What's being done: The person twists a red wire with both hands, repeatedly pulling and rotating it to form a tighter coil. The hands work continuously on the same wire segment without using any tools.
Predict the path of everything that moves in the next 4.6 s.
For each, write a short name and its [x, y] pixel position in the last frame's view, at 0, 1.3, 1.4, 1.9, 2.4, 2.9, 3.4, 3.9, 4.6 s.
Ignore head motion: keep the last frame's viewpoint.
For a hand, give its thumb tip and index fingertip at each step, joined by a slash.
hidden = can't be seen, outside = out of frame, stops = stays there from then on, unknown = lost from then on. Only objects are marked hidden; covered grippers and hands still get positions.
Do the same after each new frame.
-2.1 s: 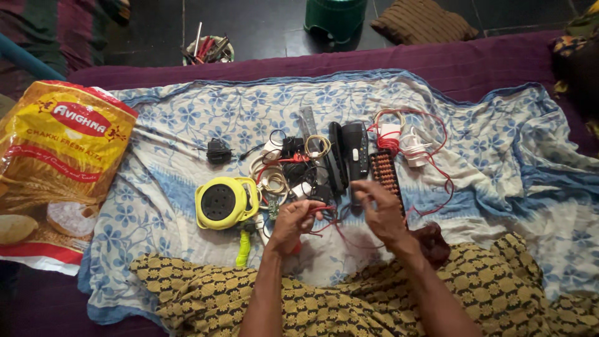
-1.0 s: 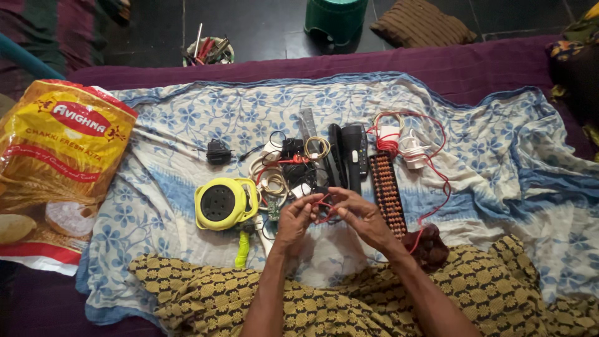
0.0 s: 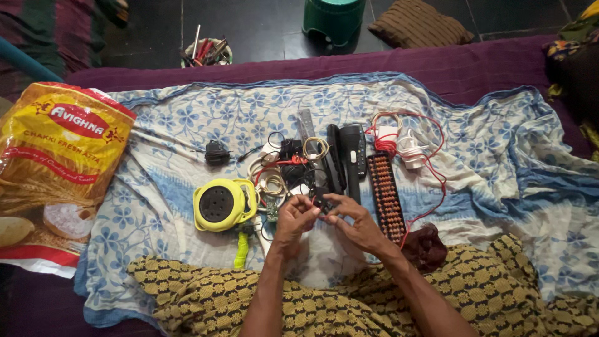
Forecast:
thin red wire: [323, 213] [325, 212] [324, 213] [321, 208] [319, 211] [313, 204] [313, 207] [316, 212] [329, 218]
left hand: [316, 211]/[308, 206] [317, 209]/[318, 212] [316, 209]/[316, 211] [309, 205]/[306, 203] [307, 206]/[304, 205] [298, 201]/[294, 200] [299, 202]/[298, 202] [304, 204]/[302, 203] [319, 215]/[318, 214]
right hand: [329, 221]/[326, 221] [333, 216]/[331, 215] [338, 213]/[335, 211] [439, 171]/[449, 167] [461, 172]/[459, 171] [500, 174]/[502, 163] [453, 188]/[461, 169] [423, 200]/[422, 188] [343, 218]/[347, 216]

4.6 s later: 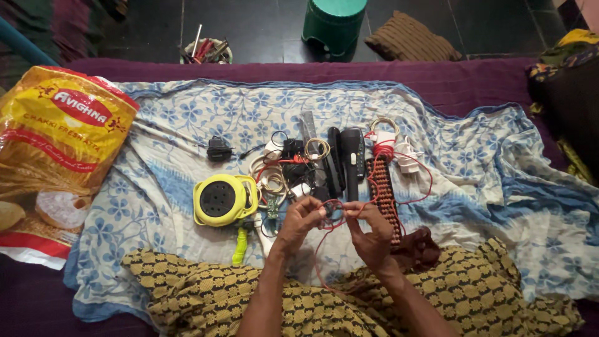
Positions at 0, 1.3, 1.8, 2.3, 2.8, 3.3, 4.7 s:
thin red wire: [333, 213] [335, 216] [329, 223] [337, 240] [342, 236] [331, 219] [325, 213]
crumpled maroon cloth: [416, 249] [416, 249] [416, 249] [416, 249] [395, 256] [380, 262] [373, 266]
left hand: [323, 211]/[321, 211] [322, 205]/[325, 211] [321, 205]/[323, 211] [330, 221]/[329, 227] [331, 230]/[330, 234] [311, 211]/[318, 218] [306, 203]/[312, 213]
right hand: [347, 213]/[352, 211] [354, 214]/[360, 213] [338, 229]/[334, 223] [364, 206]/[353, 191] [368, 203]/[363, 203] [475, 161]/[471, 161] [367, 173]/[364, 177]

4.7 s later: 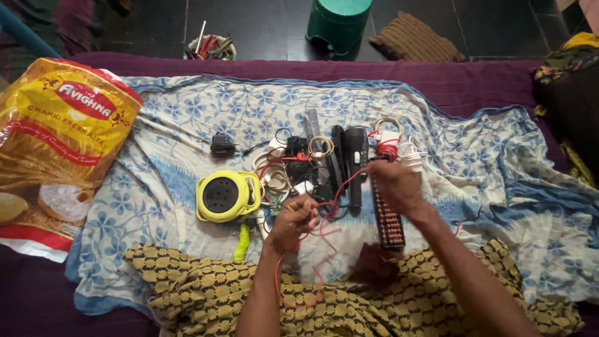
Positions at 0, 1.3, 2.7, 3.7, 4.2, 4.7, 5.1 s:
left hand: [308, 201]/[314, 211] [297, 194]/[306, 199] [315, 198]/[323, 206] [308, 198]/[317, 203] [309, 200]/[317, 208] [301, 194]/[310, 201] [302, 193]/[312, 195]
right hand: [370, 172]/[367, 176] [345, 209]/[334, 214] [365, 200]/[352, 191] [396, 185]/[393, 183] [434, 185]/[434, 184] [392, 183]/[366, 181] [349, 226]/[338, 203]

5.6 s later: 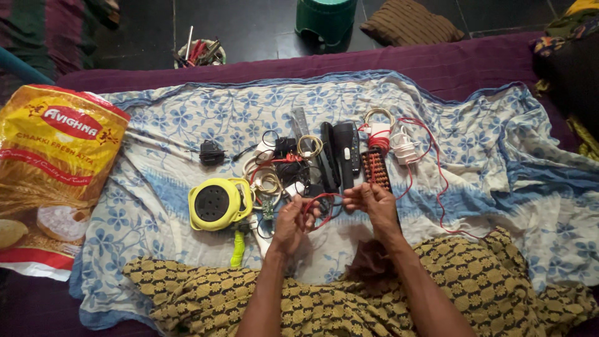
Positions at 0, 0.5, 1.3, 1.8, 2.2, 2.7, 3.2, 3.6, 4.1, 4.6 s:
left hand: [297, 196]/[314, 204] [313, 203]/[321, 210] [315, 207]/[319, 204] [316, 208]/[324, 210] [309, 202]/[316, 202] [309, 201]/[319, 202] [303, 201]/[310, 198] [300, 199]/[306, 197] [290, 195]/[296, 196] [296, 199]/[300, 199]
right hand: [366, 184]/[354, 190] [372, 182]/[356, 184] [358, 193]/[346, 192] [359, 190]/[347, 190] [356, 204]/[345, 210] [357, 192]/[342, 195] [330, 216]/[332, 204] [324, 232]/[317, 225] [342, 199]/[329, 202] [345, 197]/[335, 202]

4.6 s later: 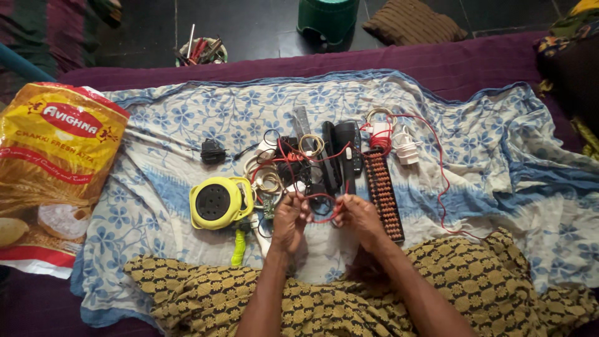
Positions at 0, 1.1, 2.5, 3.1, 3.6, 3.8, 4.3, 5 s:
thin red wire: [321, 208] [318, 211] [326, 210] [328, 215] [327, 215] [327, 214] [330, 216] [334, 216]
left hand: [297, 198]/[301, 199] [302, 200]/[307, 198] [314, 204]/[315, 202] [324, 217]/[328, 211] [310, 202]/[319, 203] [315, 204]/[322, 206] [321, 213]/[323, 218] [322, 215]/[320, 217]
right hand: [346, 197]/[336, 202] [328, 212]/[328, 219] [337, 203]/[333, 202] [340, 204]/[336, 203] [338, 204]/[335, 203] [337, 205]/[334, 204] [336, 209]/[335, 203] [433, 164]/[434, 162]

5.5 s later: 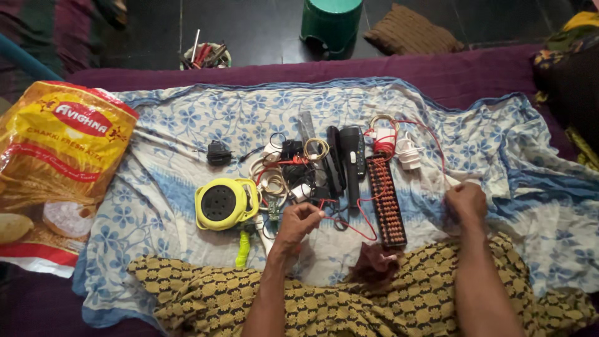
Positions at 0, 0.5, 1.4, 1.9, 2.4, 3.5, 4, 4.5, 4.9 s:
thin red wire: [337, 215] [326, 209] [328, 209] [326, 206] [327, 215] [334, 211] [332, 216] [337, 227] [328, 212]
left hand: [322, 215]/[320, 217] [306, 202]/[309, 209] [305, 203]/[310, 208] [295, 198]/[300, 206] [307, 201]/[310, 209] [319, 206]/[326, 203] [315, 206]/[326, 204] [319, 214]/[330, 216] [301, 208]/[312, 208]
right hand: [450, 189]/[454, 187] [431, 189]/[432, 194] [359, 232]/[367, 224] [364, 219]/[361, 216] [350, 231]/[348, 230] [350, 232]/[354, 229] [349, 228]/[351, 218] [345, 225]/[336, 226] [381, 202]/[379, 203]

